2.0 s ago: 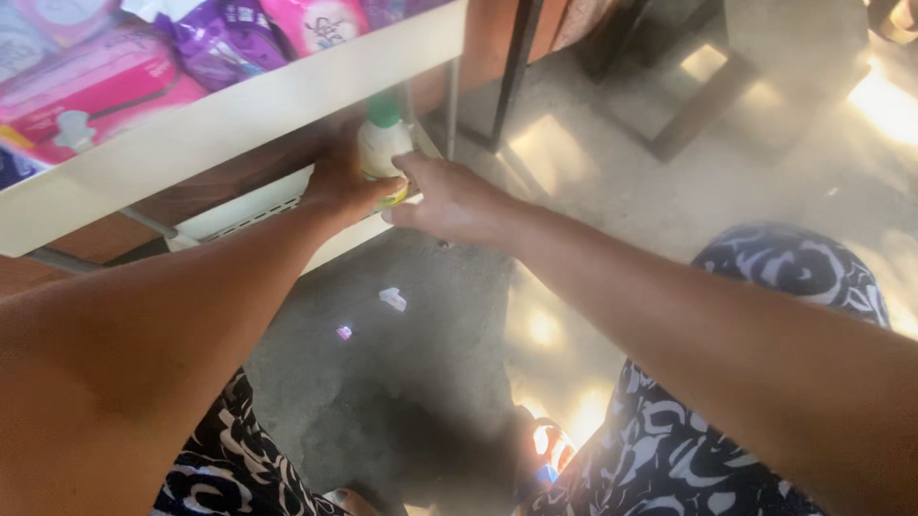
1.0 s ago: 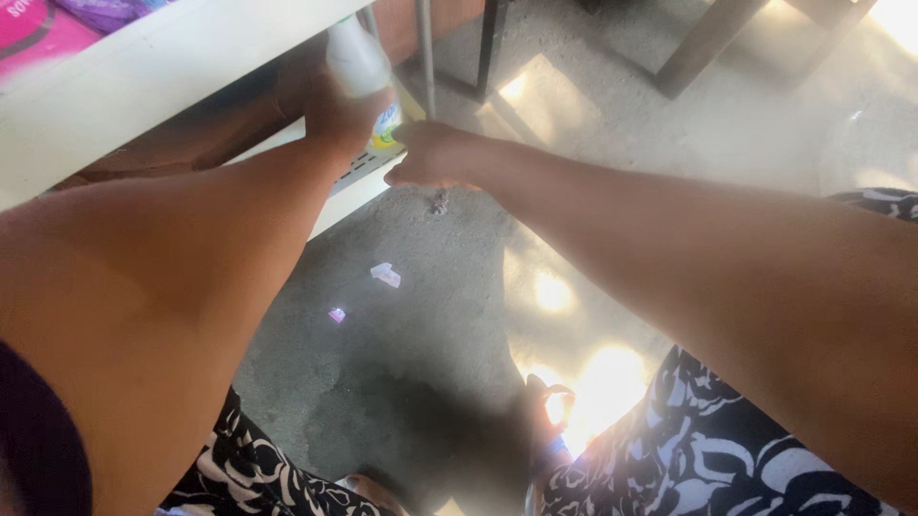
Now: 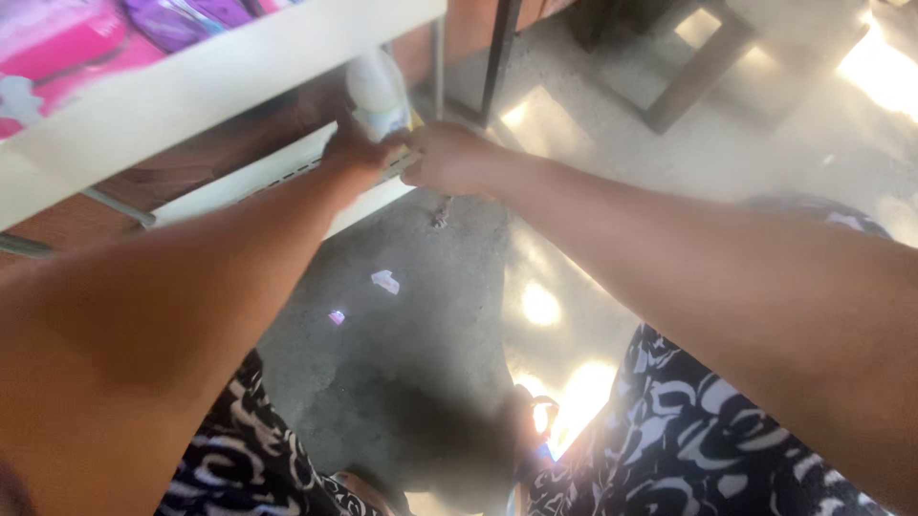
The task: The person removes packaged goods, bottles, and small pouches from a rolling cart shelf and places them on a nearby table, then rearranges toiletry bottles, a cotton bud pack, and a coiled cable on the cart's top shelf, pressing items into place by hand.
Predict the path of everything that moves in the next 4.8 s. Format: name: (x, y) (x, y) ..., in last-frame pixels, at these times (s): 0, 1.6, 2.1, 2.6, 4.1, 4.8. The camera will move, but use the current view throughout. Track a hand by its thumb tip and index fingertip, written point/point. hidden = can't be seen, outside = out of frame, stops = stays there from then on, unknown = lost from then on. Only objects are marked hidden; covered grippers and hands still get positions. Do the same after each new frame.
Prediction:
red plastic bottle: hidden hidden hidden hidden (389, 162) (357, 108)
right hand: (387, 178)/(374, 139) outside outside outside (357, 83)/(346, 85) (399, 224)/(399, 213)

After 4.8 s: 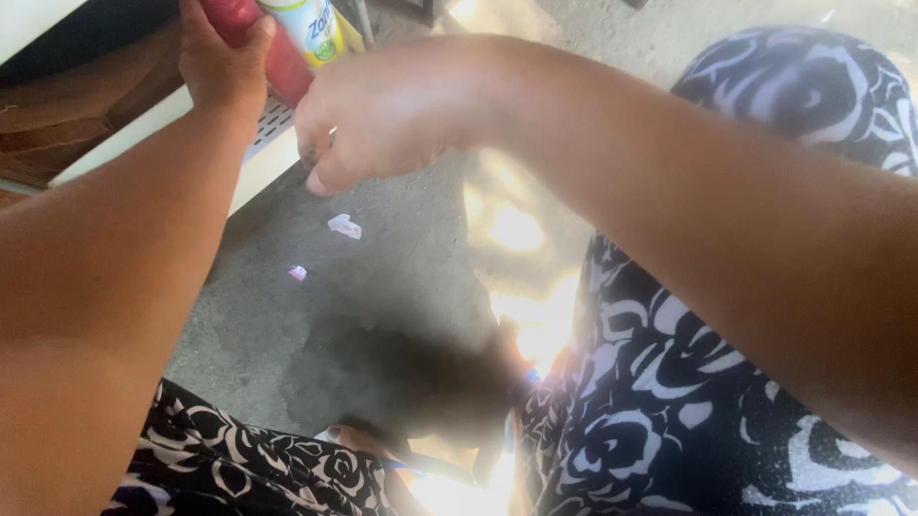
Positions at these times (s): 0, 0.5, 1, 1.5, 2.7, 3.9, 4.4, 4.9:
red plastic bottle: (261, 43) (249, 39) (235, 32) (243, 35) (145, 42) stops
left hand: (274, 20)/outside (275, 41)/outside (286, 68)/(214, 27) (296, 71)/(278, 75) (149, 203)/(133, 216) (73, 196)/(56, 196) (137, 200)/(122, 214) (144, 134)/(276, 142)
right hand: (315, 197)/(320, 179) (320, 223)/(341, 208) (339, 243)/(332, 218) (341, 256)/(332, 227) (258, 49)/(274, 51) outside outside unknown

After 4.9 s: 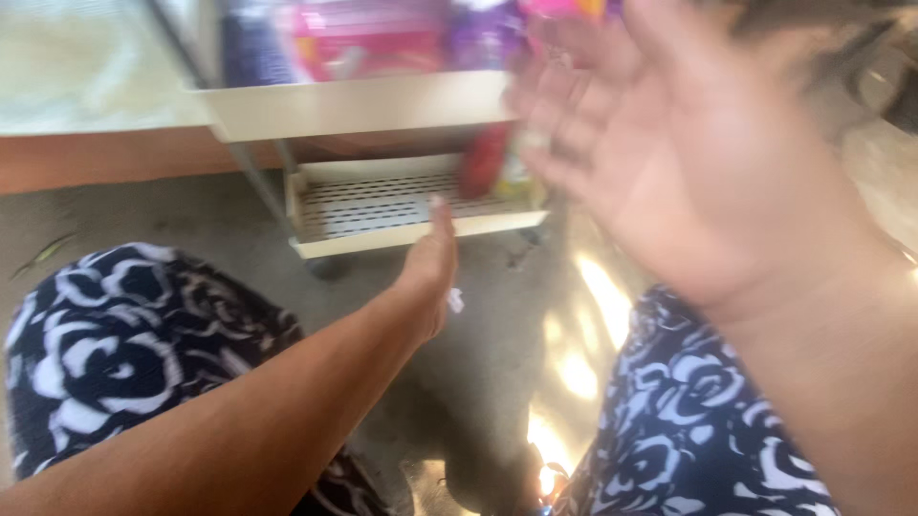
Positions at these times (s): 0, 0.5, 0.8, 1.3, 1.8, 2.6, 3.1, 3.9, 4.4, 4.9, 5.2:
left hand: (455, 190)/(487, 220) (658, 107)/(629, 123) (671, 200)/(648, 201) (840, 407)/(750, 370) unknown
right hand: (660, 26)/(575, 30) (704, 72)/(676, 75) outside/(690, 21) outside/(868, 107) unknown

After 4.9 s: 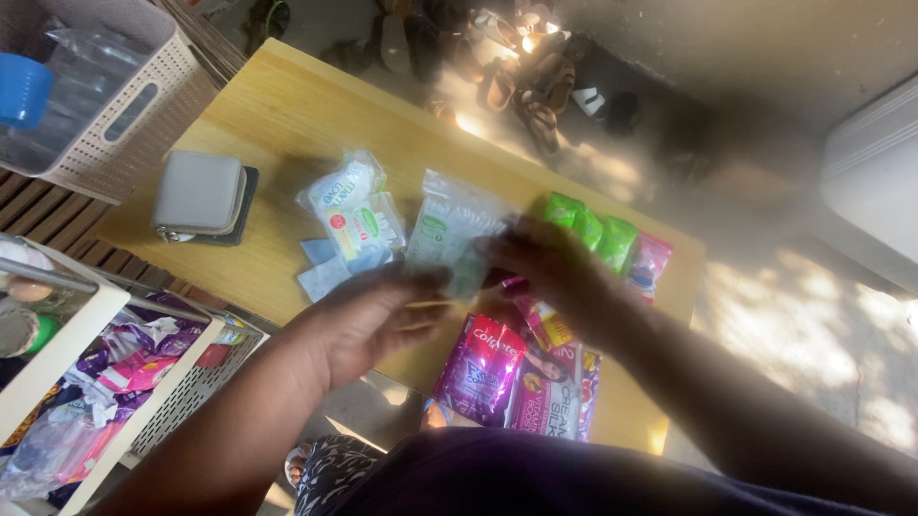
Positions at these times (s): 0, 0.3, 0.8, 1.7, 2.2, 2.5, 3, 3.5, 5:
cotton bud pack with green print: (453, 236) (449, 238) (245, 271) hidden outside outside outside outside outside
left hand: (440, 280)/(449, 279) (442, 217)/(443, 206) (297, 226)/(302, 213) outside outside outside outside outside outside
right hand: (496, 260)/(492, 253) (503, 222)/(487, 227) (373, 198)/(367, 204) outside outside outside outside outside outside

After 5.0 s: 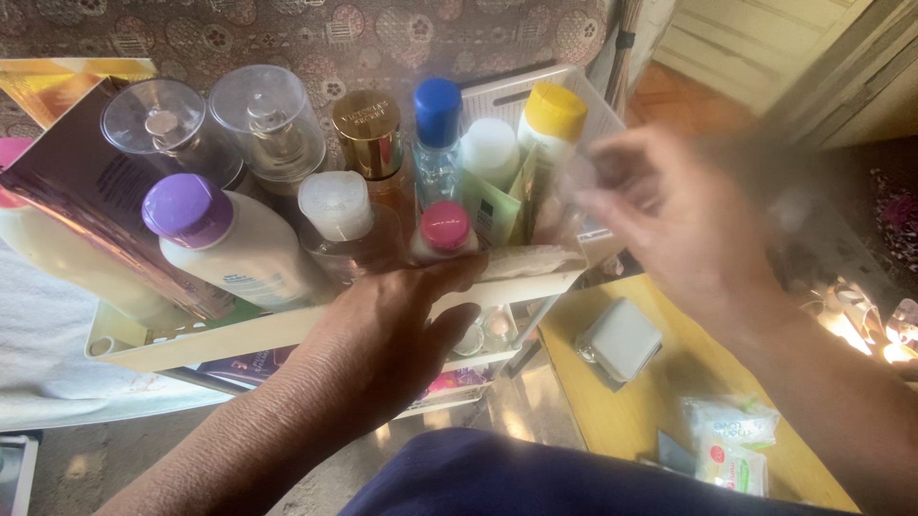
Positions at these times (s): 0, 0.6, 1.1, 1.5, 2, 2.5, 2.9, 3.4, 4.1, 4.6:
Sanicare mini cotton bud pack with red dot: hidden hidden hidden hidden hidden hidden (748, 501) (705, 481) (765, 491) outside
left hand: (458, 320)/(475, 261) (458, 295)/(479, 267) (495, 212)/(493, 232) (486, 212)/(482, 232) (504, 172)/(494, 201) (842, 434)/(874, 332) (846, 417)/(861, 460) outside (793, 514)/(771, 443) outside
right hand: (587, 207)/(591, 171) (553, 164)/(529, 162) (542, 193)/(532, 184) (538, 199)/(528, 205) (592, 137)/(570, 139) (798, 278)/(673, 268) (775, 485)/(790, 445) (703, 484)/(695, 471) (787, 477)/(781, 468) outside/(896, 466)

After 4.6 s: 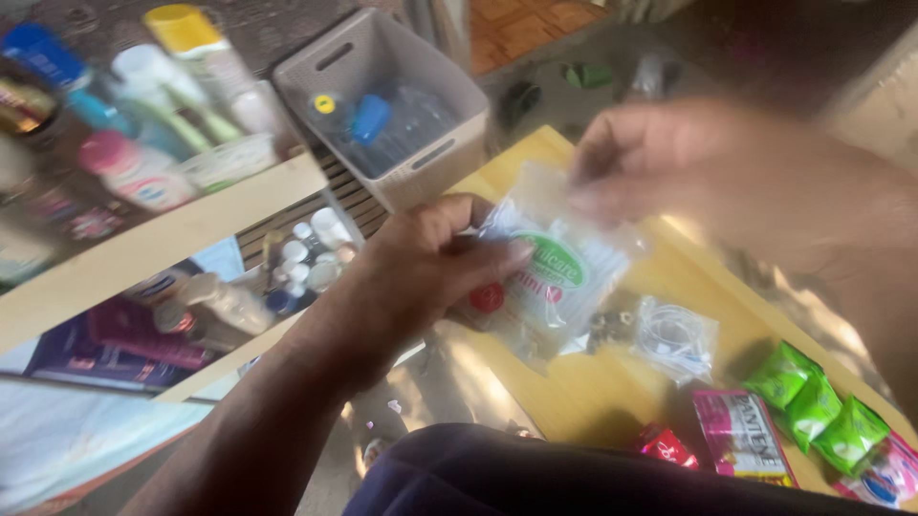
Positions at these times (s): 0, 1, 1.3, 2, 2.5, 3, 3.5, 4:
Sanicare mini cotton bud pack with red dot: (545, 272) (140, 271) (117, 248) (144, 202) (108, 189) (111, 227) (116, 235) (182, 231)
left hand: (518, 249)/(520, 256) (110, 339)/(180, 348) (62, 308)/(144, 305) (98, 294)/(154, 323) (78, 271)/(114, 302) (115, 290)/(135, 296) (83, 262)/(127, 255) (146, 277)/(178, 273)
right hand: (587, 210)/(578, 198) (119, 280)/(166, 248) (150, 252)/(177, 231) (126, 155)/(163, 185) (22, 96)/(79, 163) (77, 164)/(91, 184) (112, 178)/(129, 189) (187, 244)/(188, 234)

